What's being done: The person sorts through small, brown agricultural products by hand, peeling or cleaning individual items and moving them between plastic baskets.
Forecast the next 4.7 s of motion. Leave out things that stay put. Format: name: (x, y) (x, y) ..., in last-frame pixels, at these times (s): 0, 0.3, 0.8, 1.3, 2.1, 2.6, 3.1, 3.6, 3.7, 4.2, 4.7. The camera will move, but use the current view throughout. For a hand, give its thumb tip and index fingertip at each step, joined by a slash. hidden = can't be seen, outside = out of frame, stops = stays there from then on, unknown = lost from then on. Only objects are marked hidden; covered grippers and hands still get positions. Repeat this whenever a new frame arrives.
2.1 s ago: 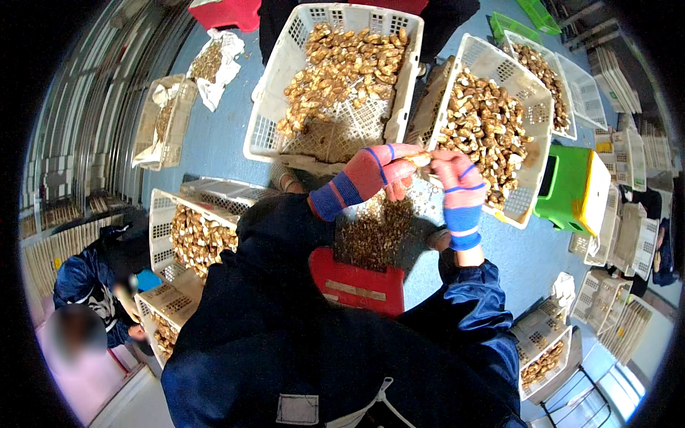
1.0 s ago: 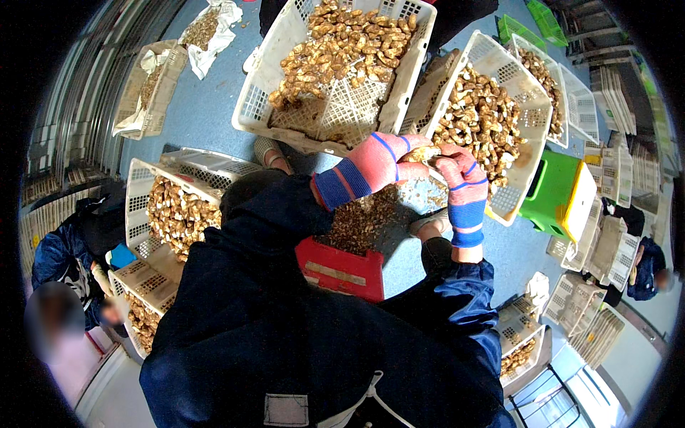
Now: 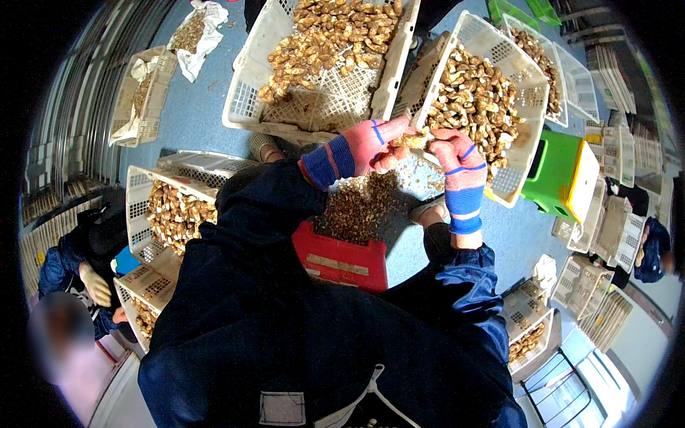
small brown mushroom: (411, 140) (413, 137) (416, 147) (409, 127) (415, 137) (420, 134) (401, 127) hidden hidden hidden hidden
left hand: (405, 130)/(421, 138) (401, 117)/(418, 139) (409, 143)/(422, 141) (404, 136)/(414, 121) (414, 148)/(424, 127) (403, 150)/(419, 140) (397, 133)/(406, 129) (438, 99)/(444, 81) (454, 82)/(452, 71) (332, 119)/(331, 114) (368, 84)/(373, 76)
right hand: (439, 145)/(437, 140) (443, 143)/(439, 140) (447, 143)/(447, 150) (434, 139)/(434, 139) (449, 138)/(449, 141) (451, 138)/(446, 139) (428, 142)/(431, 134) (369, 191)/(367, 189) (372, 192)/(371, 189) (378, 189)/(379, 189) (372, 169)/(377, 165)

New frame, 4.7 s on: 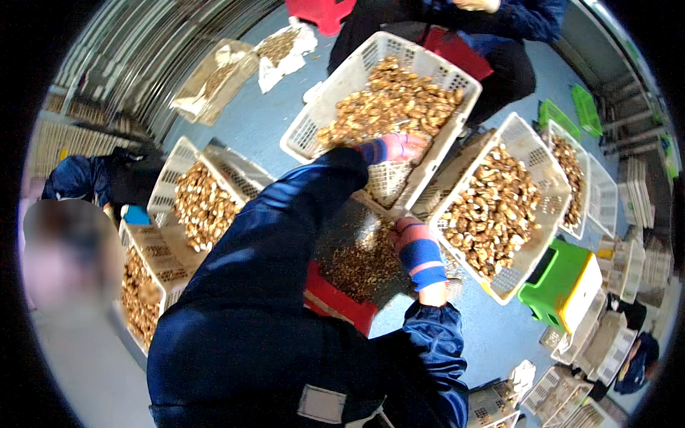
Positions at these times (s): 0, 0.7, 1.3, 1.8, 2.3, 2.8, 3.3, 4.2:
small brown mushroom: hidden (444, 182) (448, 198) (450, 200) (455, 206) (443, 197) (443, 197) (449, 212)
small metal paring knife: hidden (450, 191) (455, 204) (455, 207) (465, 208) (456, 202) (456, 202) hidden
left hand: (415, 160)/(422, 154) (434, 189)/(447, 177) (438, 190)/(450, 193) (443, 193)/(454, 195) (447, 203)/(460, 202) (441, 205)/(449, 193) (440, 204)/(445, 187) (443, 210)/(448, 206)
right hand: (392, 233)/(397, 231) (450, 199)/(458, 188) (452, 210)/(460, 198) (460, 213)/(461, 204) (468, 212)/(466, 212) (454, 207)/(454, 205) (456, 208)/(456, 203) (465, 218)/(461, 215)

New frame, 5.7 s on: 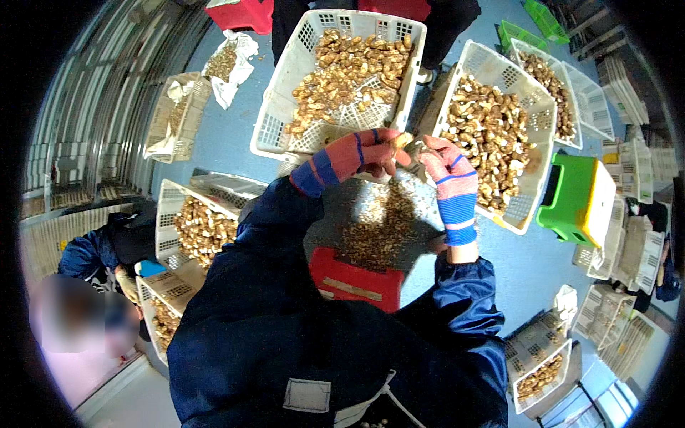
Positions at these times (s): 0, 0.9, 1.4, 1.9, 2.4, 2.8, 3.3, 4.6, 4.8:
small brown mushroom: (401, 141) (423, 156) (417, 158) (411, 156) (407, 158) (411, 160) (427, 165) hidden hidden
small metal paring knife: (415, 147) (432, 153) (428, 157) (426, 157) (423, 158) (431, 158) (434, 162) hidden hidden
left hand: (389, 147)/(402, 136) (411, 173)/(423, 141) (414, 166)/(421, 146) (412, 162)/(420, 150) (411, 166)/(413, 151) (413, 167)/(413, 156) (412, 170)/(419, 169) (296, 128)/(294, 122) (326, 114)/(320, 108)
right hand: (420, 157)/(427, 146) (440, 153)/(436, 153) (437, 157)/(436, 155) (432, 161)/(433, 157) (433, 162)/(432, 160) (440, 161)/(437, 159) (441, 163)/(437, 163) (396, 187)/(405, 183) (399, 177)/(410, 177)

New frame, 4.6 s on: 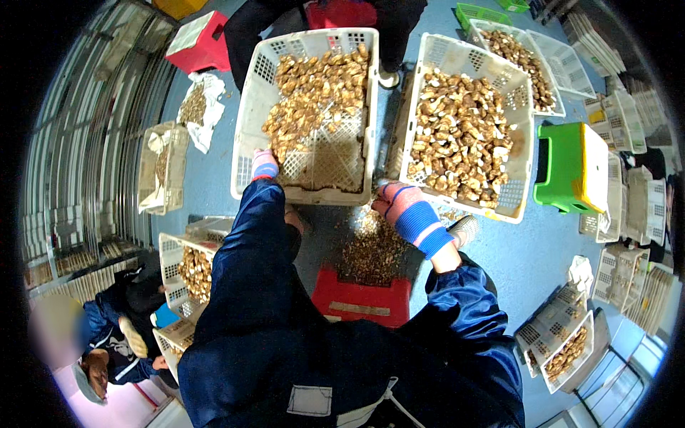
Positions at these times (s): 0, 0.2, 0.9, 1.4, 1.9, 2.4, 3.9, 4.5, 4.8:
plump brown mushroom: hidden hidden (384, 175) (376, 177) (378, 176) (371, 173) (359, 151) (365, 156) (365, 164)
small metal paring knife: hidden hidden (392, 171) (387, 167) (392, 165) hidden hidden (383, 155) (383, 167)
left hand: (277, 160)/(274, 154) (300, 143)/(294, 137) (368, 178)/(385, 160) (367, 164)/(391, 158) (367, 162)/(390, 158) (386, 179)/(384, 156) (353, 153)/(360, 136) (369, 173)/(376, 144) (364, 178)/(376, 151)
right hand: (377, 205)/(386, 200) (377, 196)/(388, 193) (388, 180)/(390, 168) (394, 171)/(393, 160) (394, 169)/(394, 163) (394, 163)/(402, 170) (364, 180)/(368, 178) (382, 167)/(385, 154) (382, 177)/(385, 163)

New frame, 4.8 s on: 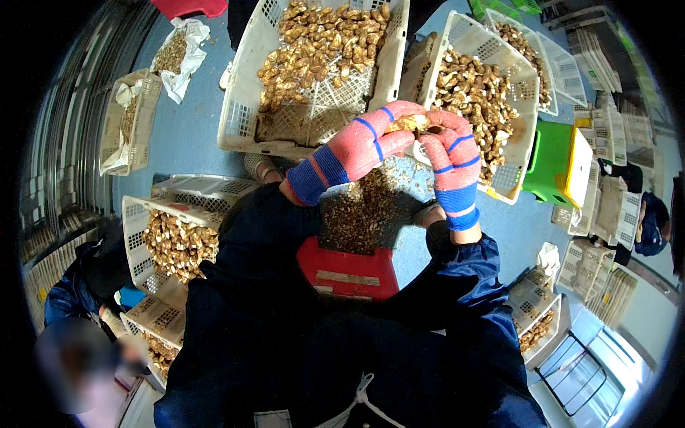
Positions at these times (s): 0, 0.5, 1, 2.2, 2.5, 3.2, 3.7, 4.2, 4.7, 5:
plump brown mushroom: (410, 123) (406, 129) (413, 134) (398, 137) (399, 142) (394, 136) (393, 134) (407, 145) (423, 137) (423, 140)
small metal paring knife: (427, 129) (431, 129) (438, 135) (422, 137) (417, 139) (420, 140) (421, 141) (440, 147) (441, 141) (442, 141)
left hand: (411, 138)/(421, 111) (408, 144)/(422, 120) (410, 137)/(423, 127) (388, 111)/(413, 131) (397, 117)/(411, 134) (384, 114)/(398, 144) (389, 125)/(390, 140) (408, 124)/(414, 143) (412, 134)/(422, 127) (411, 138)/(421, 130)
right hand: (425, 140)/(429, 126) (435, 136)/(431, 132) (448, 134)/(435, 130) (432, 141)/(433, 132) (425, 144)/(427, 133) (429, 145)/(424, 134) (424, 150)/(425, 145) (454, 145)/(446, 135) stops

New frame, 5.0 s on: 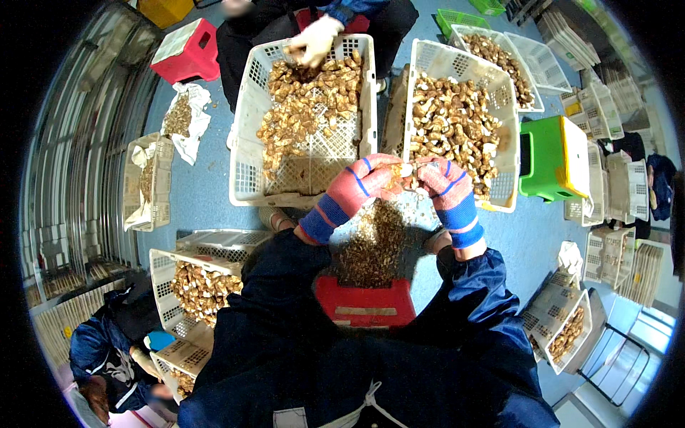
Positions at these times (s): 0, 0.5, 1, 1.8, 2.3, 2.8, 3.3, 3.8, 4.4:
long brown mushroom: hidden hidden hidden hidden hidden (326, 138) (379, 160) (378, 166) (377, 168)
small metal paring knife: (414, 169) (412, 166) hidden hidden hidden hidden (399, 158) (395, 164) (393, 169)
left hand: (387, 172)/(397, 163) (395, 183)/(400, 154) (371, 145)/(374, 126) (258, 165)/(250, 157) (294, 153)/(264, 151) (321, 145)/(328, 135) (379, 170)/(385, 146) (373, 173)/(384, 154) (377, 176)/(385, 155)
right hand: (423, 170)/(417, 167) (423, 165)/(414, 165) (366, 234)/(364, 234) (354, 245)/(352, 243) (372, 238)/(372, 237) (393, 164)/(393, 162) (400, 168)/(398, 159) (400, 167)/(396, 157) (391, 174)/(394, 163)

